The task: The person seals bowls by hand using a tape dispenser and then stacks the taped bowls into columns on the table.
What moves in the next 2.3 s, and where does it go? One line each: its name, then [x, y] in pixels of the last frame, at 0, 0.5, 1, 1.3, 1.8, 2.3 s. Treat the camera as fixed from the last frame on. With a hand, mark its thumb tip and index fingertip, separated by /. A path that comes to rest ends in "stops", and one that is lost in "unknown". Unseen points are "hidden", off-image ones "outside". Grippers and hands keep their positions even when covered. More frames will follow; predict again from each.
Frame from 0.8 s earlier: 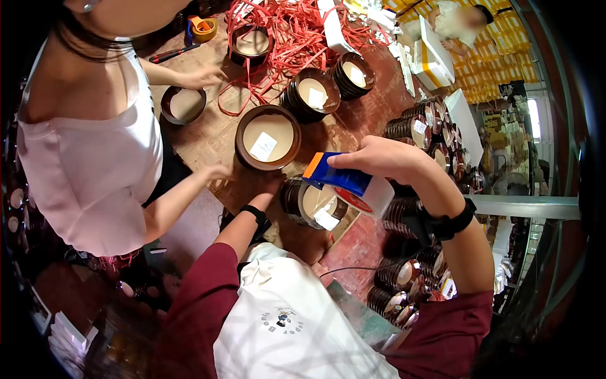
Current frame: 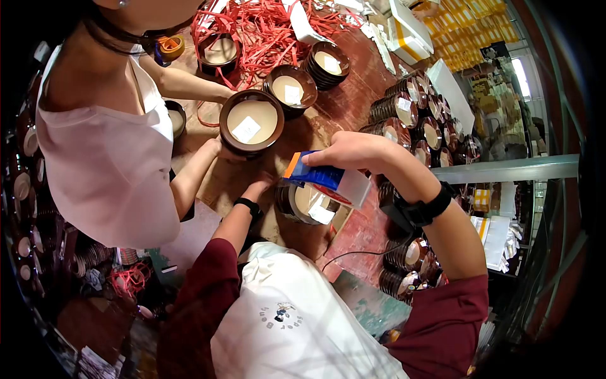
blue and orange tape dispenser: [325, 178] [333, 178] [348, 184] [363, 195] [368, 214] [374, 239]
left hand: [276, 172]/[273, 173] [269, 182]/[272, 178] [272, 179]/[284, 181] [328, 212]/[331, 170] [319, 224]/[330, 170] [317, 234]/[337, 206]
right hand: [302, 163]/[334, 174] [317, 165]/[343, 174] [342, 175]/[359, 187] [363, 188]/[369, 201] [372, 211]/[374, 219] [377, 240]/[373, 243]

